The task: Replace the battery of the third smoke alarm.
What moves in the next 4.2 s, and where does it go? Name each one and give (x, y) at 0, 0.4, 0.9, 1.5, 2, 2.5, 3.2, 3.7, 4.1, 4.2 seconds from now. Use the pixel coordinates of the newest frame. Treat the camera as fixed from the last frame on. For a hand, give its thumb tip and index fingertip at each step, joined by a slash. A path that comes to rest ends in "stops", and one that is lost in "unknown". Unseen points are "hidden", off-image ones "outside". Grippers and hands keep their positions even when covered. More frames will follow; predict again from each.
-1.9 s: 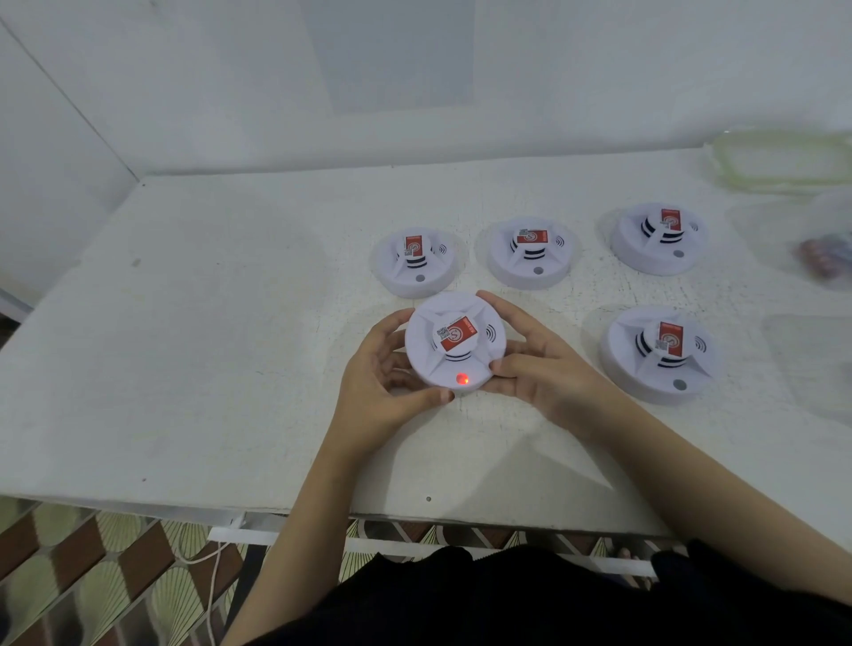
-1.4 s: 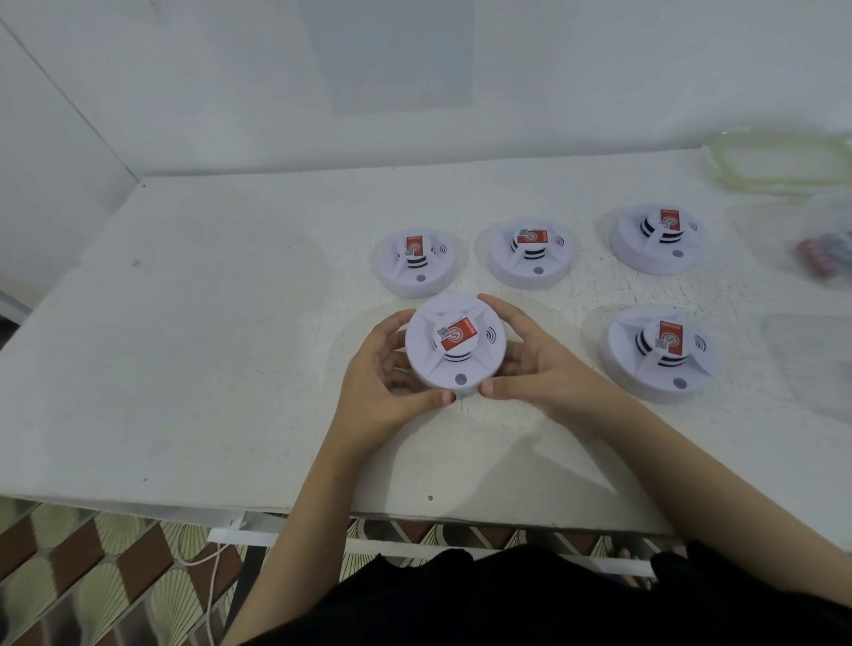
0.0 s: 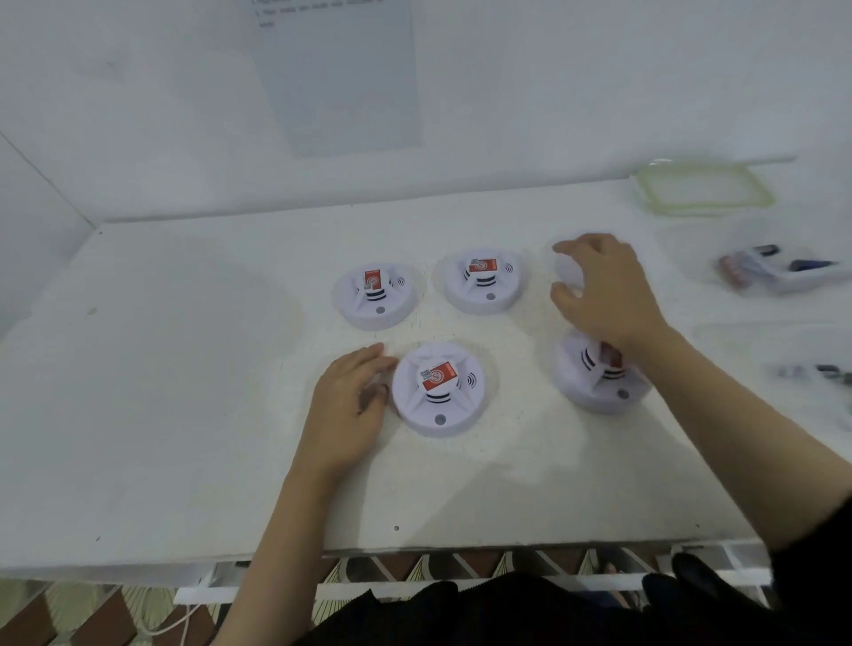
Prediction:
white round smoke alarm: (580, 266) (592, 257) (625, 231) (702, 252) outside outside (797, 248) (812, 247) outside outside
white plastic mounting plate: hidden hidden (606, 234) (636, 273) (737, 282) (760, 292) (694, 280) (703, 277) (736, 281) (739, 293)
left hand: (382, 389)/(396, 363) (384, 392)/(398, 362) (428, 324)/(444, 290) (638, 350)/(577, 225) (725, 376)/(682, 238) (720, 373)/(713, 256) (678, 342)/(680, 245) (699, 337)/(671, 248) (744, 339)/(688, 245) (750, 348)/(694, 252)
right hand: (552, 283)/(558, 245) (563, 279)/(587, 223) (652, 224)/(609, 199) (682, 251)/(645, 226) (723, 335)/(698, 252) (756, 346)/(706, 269) (690, 322)/(659, 265) (705, 314)/(666, 265) (718, 315)/(679, 259) (730, 325)/(695, 272)

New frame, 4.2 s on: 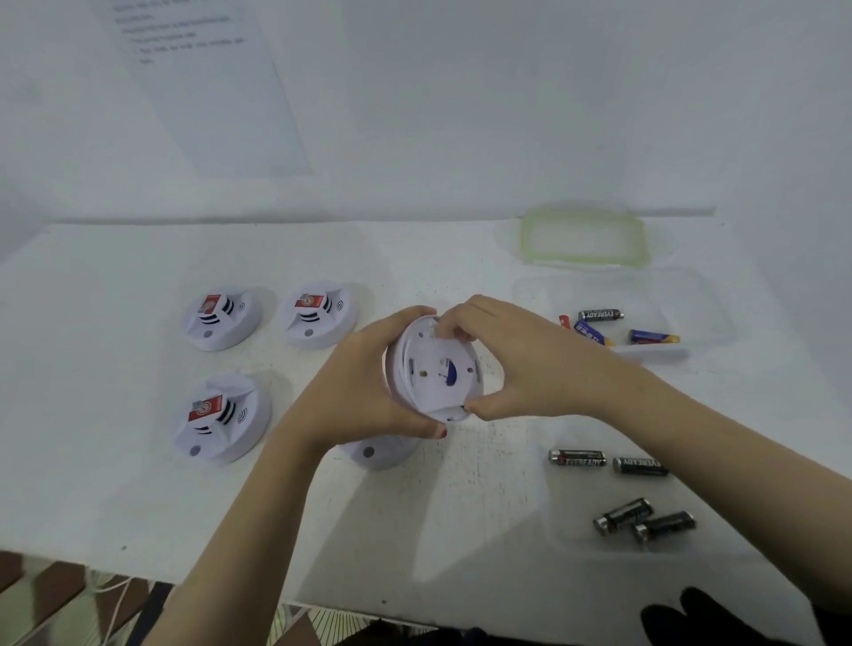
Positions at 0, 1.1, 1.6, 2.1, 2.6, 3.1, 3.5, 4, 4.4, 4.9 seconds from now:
white round smoke alarm: (434, 368) (475, 330) (566, 351) (598, 361) (611, 369) (603, 361) (579, 337) (599, 354) (594, 348) (576, 350)
white plastic mounting plate: (446, 372) (527, 400) stops
blue and yellow AA battery: hidden (503, 317) (594, 340) (629, 359) (641, 369) (641, 362) (663, 453) (649, 494) stops
blue and yellow AA battery: hidden (492, 323) (583, 343) (617, 360) (629, 369) (621, 363) (597, 335) (624, 361) (615, 357) (605, 365)
left hand: (451, 430)/(446, 318) (508, 390)/(450, 284) (601, 414)/(528, 300) (621, 432)/(585, 302) (633, 436)/(599, 305) (622, 429)/(594, 296) (592, 407)/(568, 286) (619, 422)/(604, 289) (615, 420)/(603, 285) (598, 410)/(577, 294)
right hand: (462, 400)/(439, 340) (590, 364)/(573, 345) (671, 374)/(651, 336) (649, 379)/(643, 332) (630, 391)/(653, 347) (658, 356)/(667, 347) (665, 421)/(670, 415) (631, 386)/(624, 328) (630, 382)/(614, 340) (610, 388)/(595, 335)

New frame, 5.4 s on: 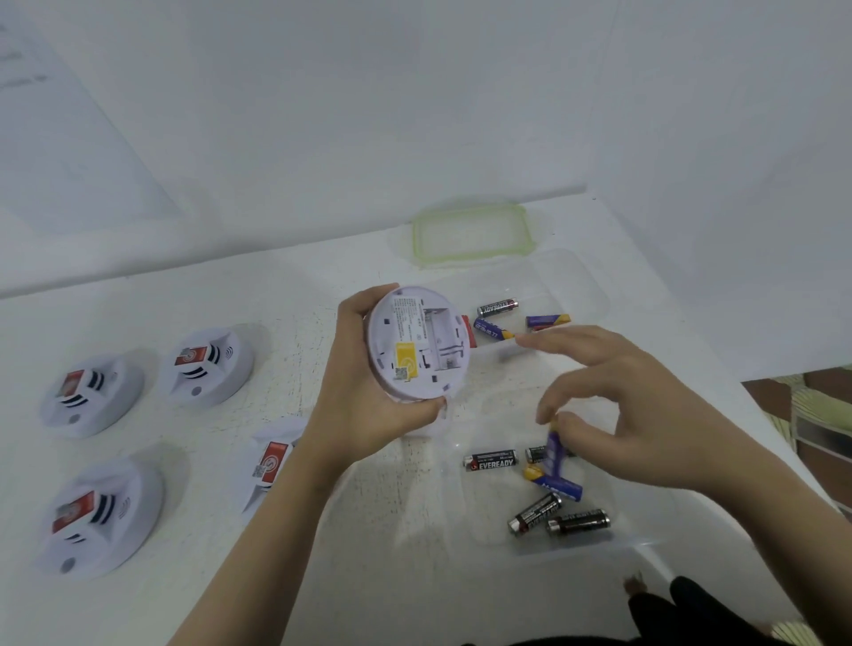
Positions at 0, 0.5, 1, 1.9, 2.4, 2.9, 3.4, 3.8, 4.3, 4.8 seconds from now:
white round smoke alarm: (418, 344) (430, 339) (429, 340) (442, 334) (449, 327) (444, 303) (427, 318) (411, 327) (403, 329) (405, 341)
blue and yellow AA battery: (554, 450) (607, 482) stops
blue and yellow AA battery: (547, 320) (542, 321) (521, 303) (473, 320) (484, 321) (476, 292) (453, 307) (436, 316) (430, 309) (434, 320)
blue and yellow AA battery: (493, 329) (493, 329) (493, 329) hidden hidden hidden (489, 326) (478, 280) (434, 334) (421, 326)
left hand: (450, 397)/(398, 298) (461, 396)/(413, 289) (461, 399)/(409, 291) (478, 384)/(467, 269) (481, 382)/(422, 256) (475, 356)/(417, 240) (460, 364)/(408, 264) (448, 373)/(389, 276) (446, 368)/(398, 284) (449, 393)/(377, 273)
right hand: (557, 418)/(534, 428) (555, 294)/(535, 295) (529, 305)/(525, 301) (473, 311)/(458, 284) (490, 305)/(468, 289) (511, 271)/(482, 236) (489, 334)/(492, 324) (496, 279)/(484, 275) (440, 354)/(435, 344) (425, 347)/(415, 244)

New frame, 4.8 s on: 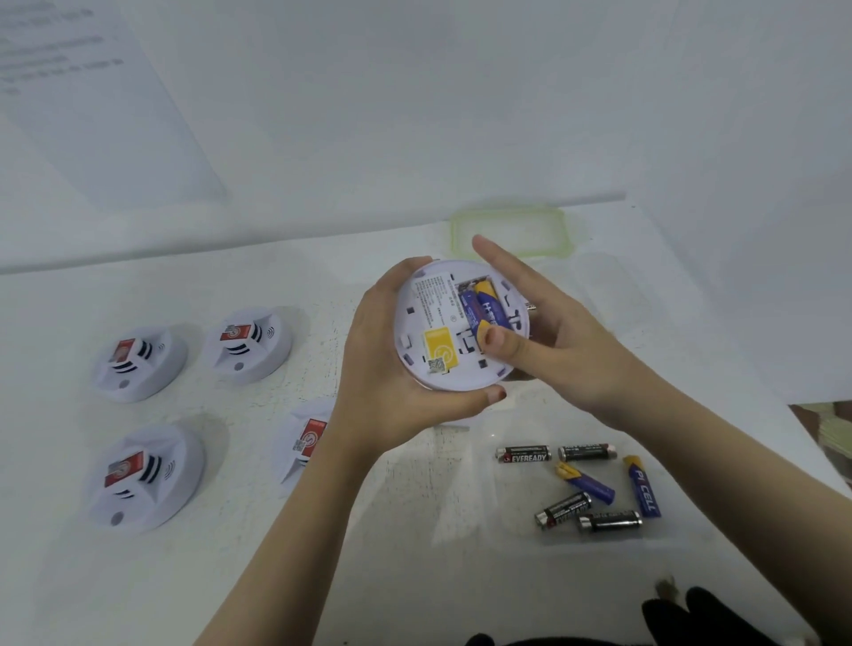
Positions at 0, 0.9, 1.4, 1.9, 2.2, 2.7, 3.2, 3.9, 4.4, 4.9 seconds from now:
white round smoke alarm: (461, 325) (294, 341) (233, 355) (198, 367) (177, 376) (144, 390) (116, 391) (109, 372) (151, 369) (192, 387)
white plastic mounting plate: (455, 422) (420, 399) (377, 355) (168, 370) (139, 383) (117, 393) (88, 392) (78, 378) hidden hidden
blue and yellow AA battery: (491, 306) (325, 328) (264, 342) hidden hidden hidden hidden hidden hidden hidden
blue and yellow AA battery: (475, 313) (309, 334) (249, 347) hidden hidden hidden hidden hidden hidden hidden
left hand: (498, 380)/(438, 258) (327, 399)/(272, 283) (261, 411)/(208, 297) (218, 434)/(187, 320) (189, 447)/(179, 320) (171, 464)/(156, 327) (121, 469)/(127, 323) (176, 432)/(98, 284) (155, 439)/(108, 315) (191, 463)/(179, 325)
right hand: (482, 331)/(476, 233) (410, 391)/(408, 359) (369, 369)/(386, 331) (187, 407)/(187, 327) (166, 419)/(154, 337) (117, 436)/(115, 343) (94, 433)/(149, 347) (46, 417)/(116, 273) (194, 357)/(178, 303) (181, 443)/(206, 323)

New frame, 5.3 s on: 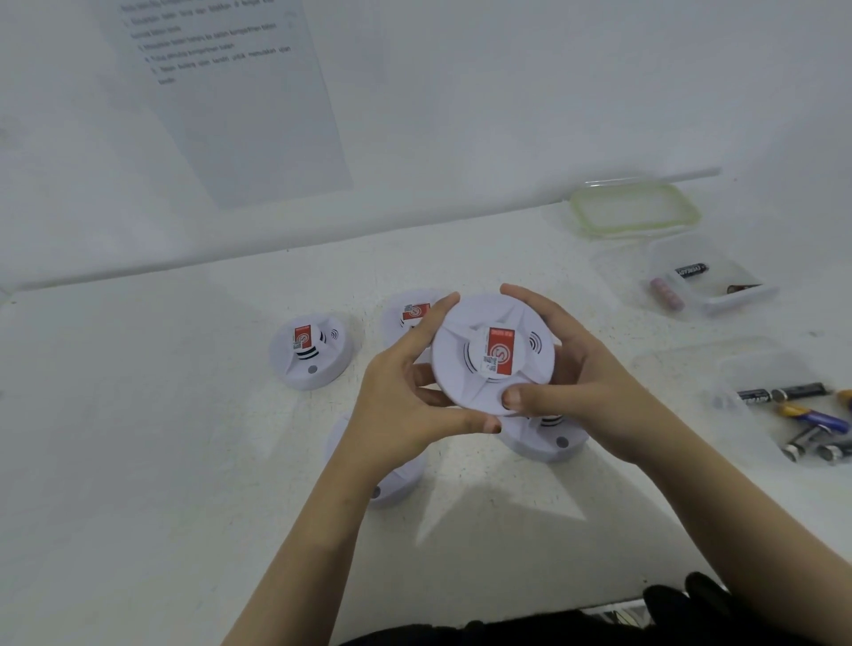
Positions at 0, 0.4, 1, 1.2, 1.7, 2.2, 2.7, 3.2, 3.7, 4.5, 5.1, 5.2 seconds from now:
white round smoke alarm: (494, 354) (489, 356) (484, 352) (484, 352) (483, 351) (478, 350) (473, 347) (472, 344) (469, 346) (467, 358) stops
left hand: (499, 427)/(462, 301) (493, 427)/(457, 306) (487, 421)/(454, 304) (486, 420)/(453, 302) (486, 420)/(455, 300) (483, 418)/(455, 293) (478, 415)/(448, 288) (474, 414)/(448, 289) (469, 415)/(445, 294) (467, 422)/(445, 309) stops
right hand: (505, 402)/(497, 297) (500, 403)/(493, 300) (497, 400)/(489, 298) (493, 399)/(486, 296) (493, 399)/(487, 296) (488, 396)/(484, 296) (484, 393)/(479, 292) (483, 391)/(476, 290) (481, 394)/(476, 290) (495, 388)/(476, 306) stops

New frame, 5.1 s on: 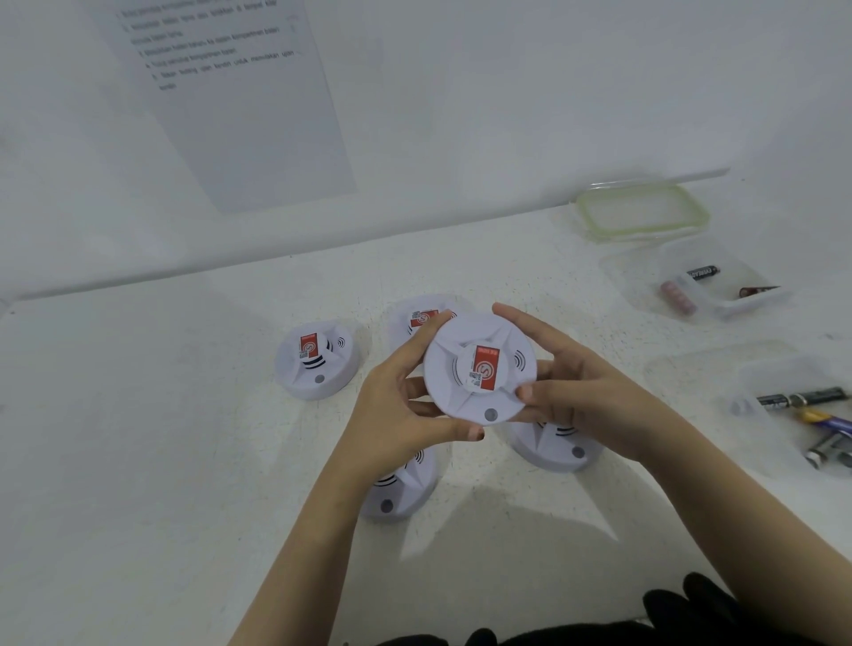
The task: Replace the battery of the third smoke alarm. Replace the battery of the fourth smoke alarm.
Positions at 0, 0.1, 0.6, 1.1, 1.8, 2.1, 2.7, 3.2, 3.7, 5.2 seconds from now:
white round smoke alarm: (481, 368) (480, 368) (479, 369) (479, 368) (480, 364) (478, 361) (545, 295) (553, 310) stops
white round smoke alarm: (425, 324) (425, 324) (425, 324) (425, 324) (425, 324) (425, 324) (425, 324) (425, 324) (448, 307) (468, 349)
left hand: (482, 435)/(458, 319) (482, 435)/(458, 318) (481, 437)/(456, 320) (479, 435)/(454, 320) (479, 431)/(453, 319) (479, 426)/(454, 319) (564, 334)/(516, 270) (549, 348)/(514, 293) (477, 344)/(448, 270) (492, 418)/(454, 296)
right hand: (516, 396)/(490, 313) (516, 397)/(490, 314) (513, 396)/(489, 314) (515, 398)/(489, 315) (514, 393)/(490, 314) (512, 385)/(491, 313) (574, 292)/(564, 273) (579, 297)/(579, 280) (567, 286)/(548, 268) (472, 391)/(443, 308)

